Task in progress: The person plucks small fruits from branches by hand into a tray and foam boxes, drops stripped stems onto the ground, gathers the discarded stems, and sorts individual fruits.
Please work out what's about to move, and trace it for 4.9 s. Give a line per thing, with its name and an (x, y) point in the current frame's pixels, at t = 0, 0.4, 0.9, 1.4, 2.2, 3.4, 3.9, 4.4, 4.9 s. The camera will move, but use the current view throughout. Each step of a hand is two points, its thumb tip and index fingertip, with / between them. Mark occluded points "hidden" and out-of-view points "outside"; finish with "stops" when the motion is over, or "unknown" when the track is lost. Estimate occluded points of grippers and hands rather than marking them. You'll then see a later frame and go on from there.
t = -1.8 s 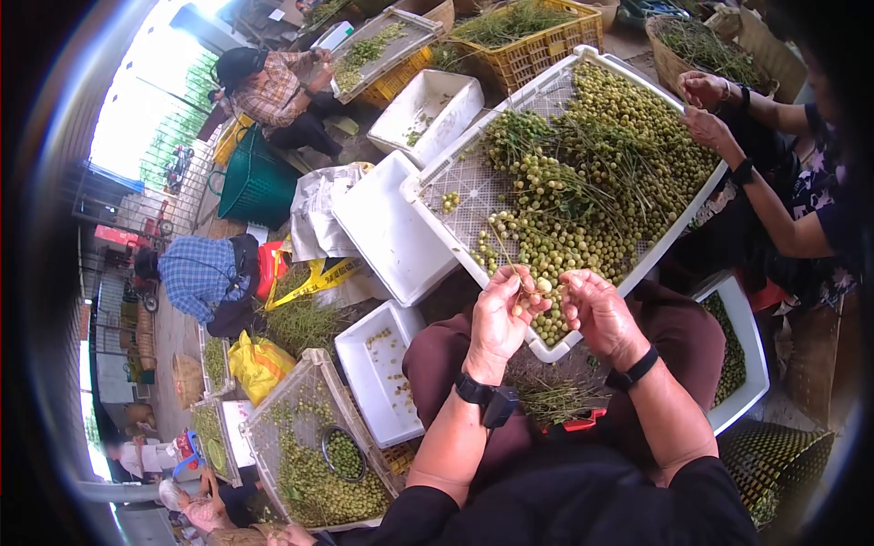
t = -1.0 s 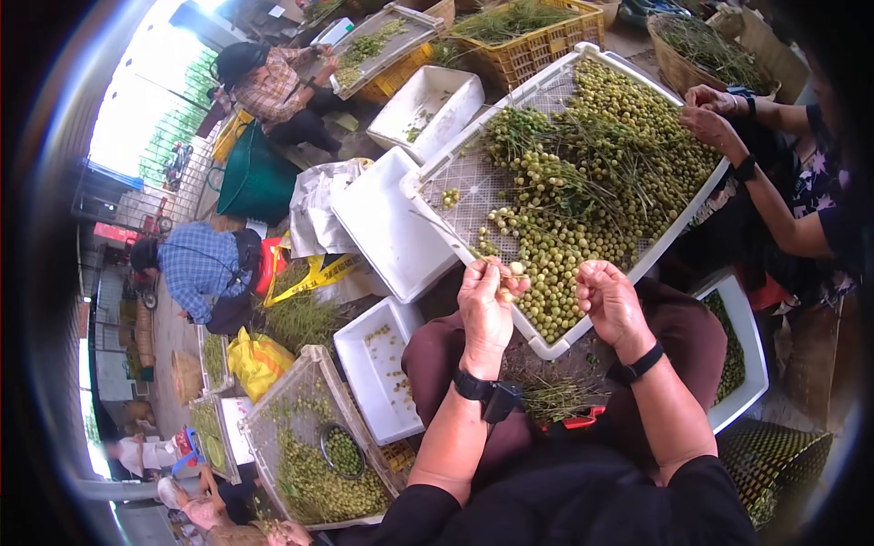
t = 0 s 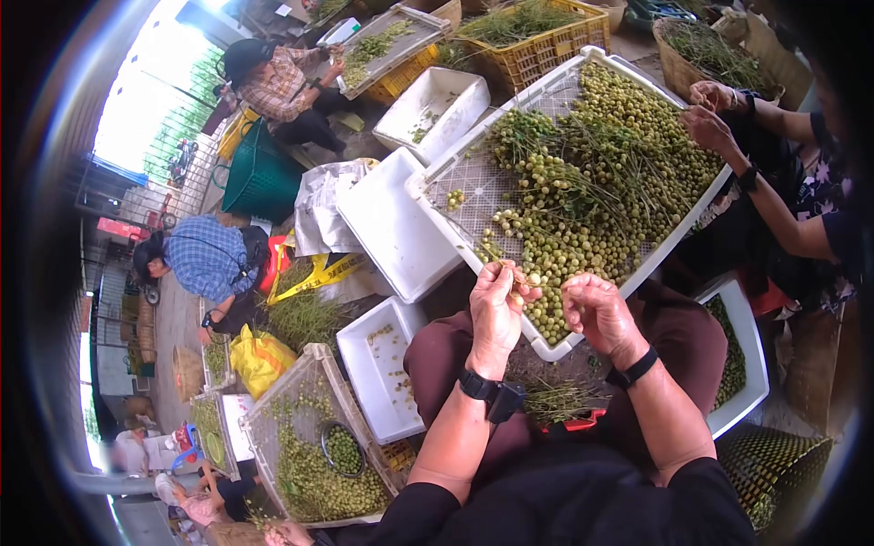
thin branch with small green fruits: (524, 283) (539, 294) (538, 294) (494, 275) (510, 279) (484, 290) (496, 287) (506, 288) (480, 291)
left hand: (504, 267)/(509, 265) (528, 275)/(533, 275) (530, 278)/(534, 276) (505, 273)/(508, 269) (521, 280)/(526, 279) (496, 292)/(500, 294) (508, 289)/(511, 292) (525, 294)/(525, 295) (507, 299)/(507, 298)
right hand: (577, 284)/(575, 286) (568, 279)/(562, 295) (556, 300)/(559, 301) (569, 276)/(567, 281) (536, 304)/(538, 319) (547, 403)/(544, 394) (557, 409)/(556, 402) (562, 407)/(563, 400) (549, 408)/(549, 400)

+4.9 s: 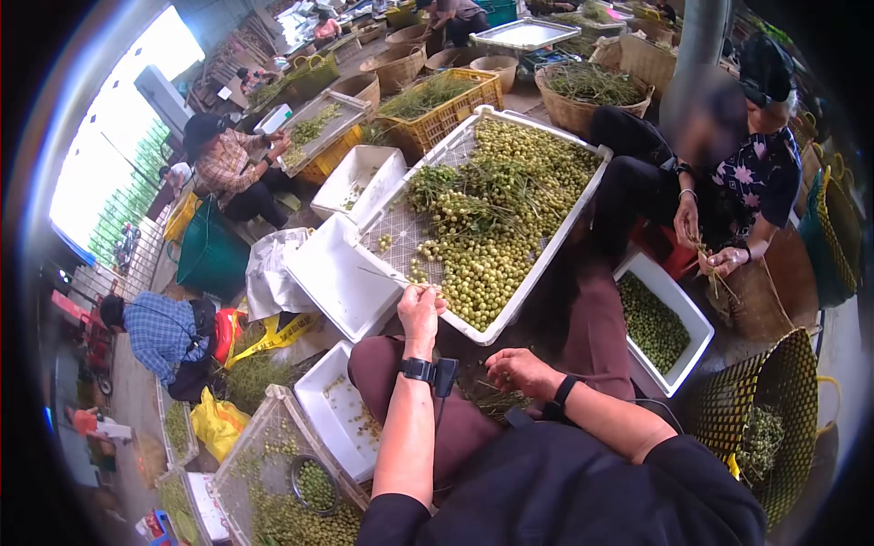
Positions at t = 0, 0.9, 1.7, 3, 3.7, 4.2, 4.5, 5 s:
thin branch with small green fruits: (411, 284) (432, 286) hidden (419, 273) (476, 310) (469, 304) (467, 306) (477, 308)
left hand: (433, 286)/(433, 287) (441, 288)/(443, 288) (460, 331)/(464, 329) (424, 277)/(420, 264) (475, 291)/(478, 302) (466, 296)/(469, 303) (463, 292)/(466, 300) (472, 290)/(475, 296)
right hand: (491, 370)/(489, 365) (526, 321)/(526, 326) (621, 269)/(591, 270) (466, 244)/(471, 248) (506, 272)/(500, 268) (471, 293)/(471, 291) (471, 300)/(473, 299) (479, 295)/(481, 295)

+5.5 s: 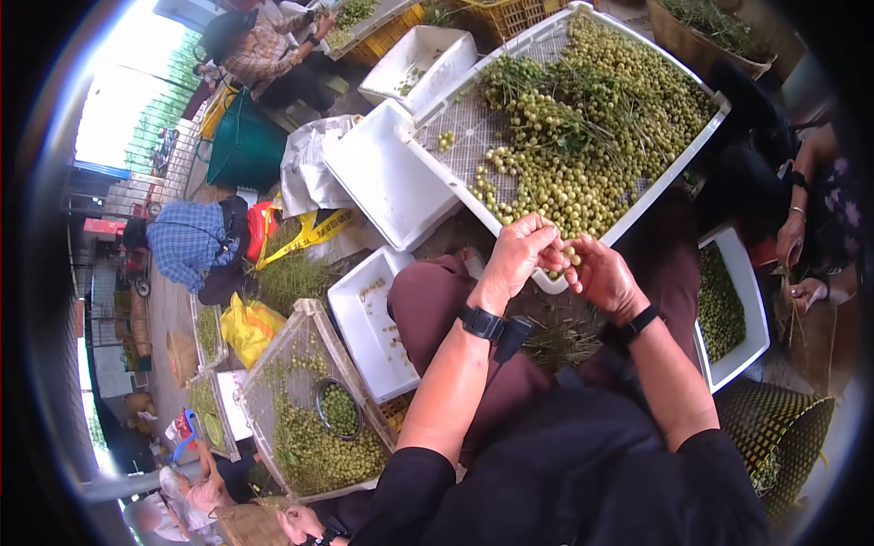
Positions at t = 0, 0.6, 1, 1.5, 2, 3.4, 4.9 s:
thin branch with small green fruits: (567, 257) (556, 259) (505, 249) hidden hidden hidden hidden
bunch of stripped stems: (557, 343) (557, 343) (557, 343) (557, 343) (557, 343) (557, 343) (539, 338)
left hand: (553, 230)/(555, 235) (544, 235)/(548, 236) (506, 243)/(509, 251) (494, 301)/(503, 299) (530, 524)/(532, 503) (444, 211)/(452, 202) (495, 206)/(502, 202)
right hand: (587, 234)/(563, 247) (567, 241)/(566, 245) (581, 216)/(579, 209) (586, 284)/(585, 281) (583, 286)/(582, 287) (581, 272)/(575, 286) (537, 335)/(536, 332)

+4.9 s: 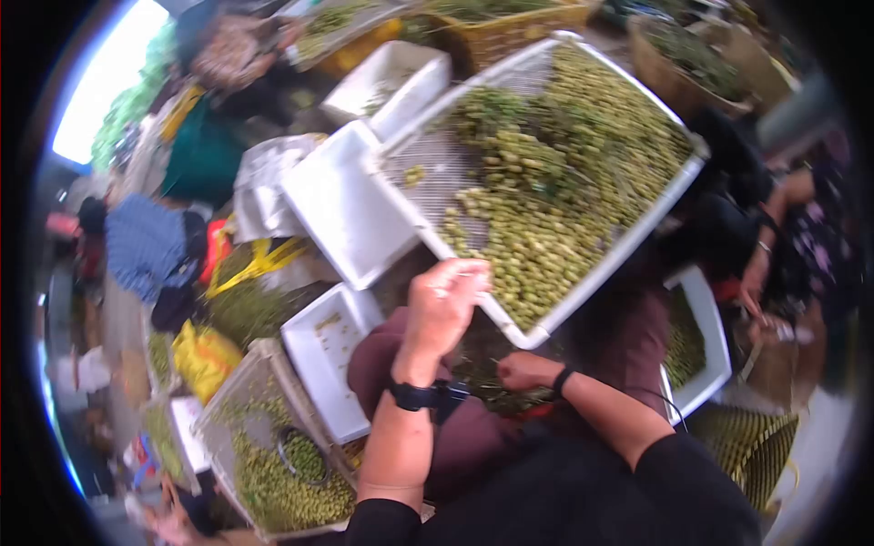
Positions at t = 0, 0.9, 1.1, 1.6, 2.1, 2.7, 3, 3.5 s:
sprig of pale green fruits: hidden (530, 222) (525, 208) (530, 240) (537, 291) (524, 296) (527, 290) (535, 287)
left hand: (479, 274)/(486, 267) (450, 279)/(454, 277) (448, 275)/(453, 268) (478, 262)/(475, 248) (523, 289)/(529, 290) (512, 272)/(514, 281) (508, 257)/(512, 265) (532, 264)/(533, 268)
right hand: (505, 383)/(504, 379) (528, 229)/(532, 224) (520, 216)/(523, 217) (541, 209)/(549, 214) (538, 242)/(541, 263) (523, 285)/(523, 281) (545, 259)/(544, 263) (548, 263)/(542, 268)

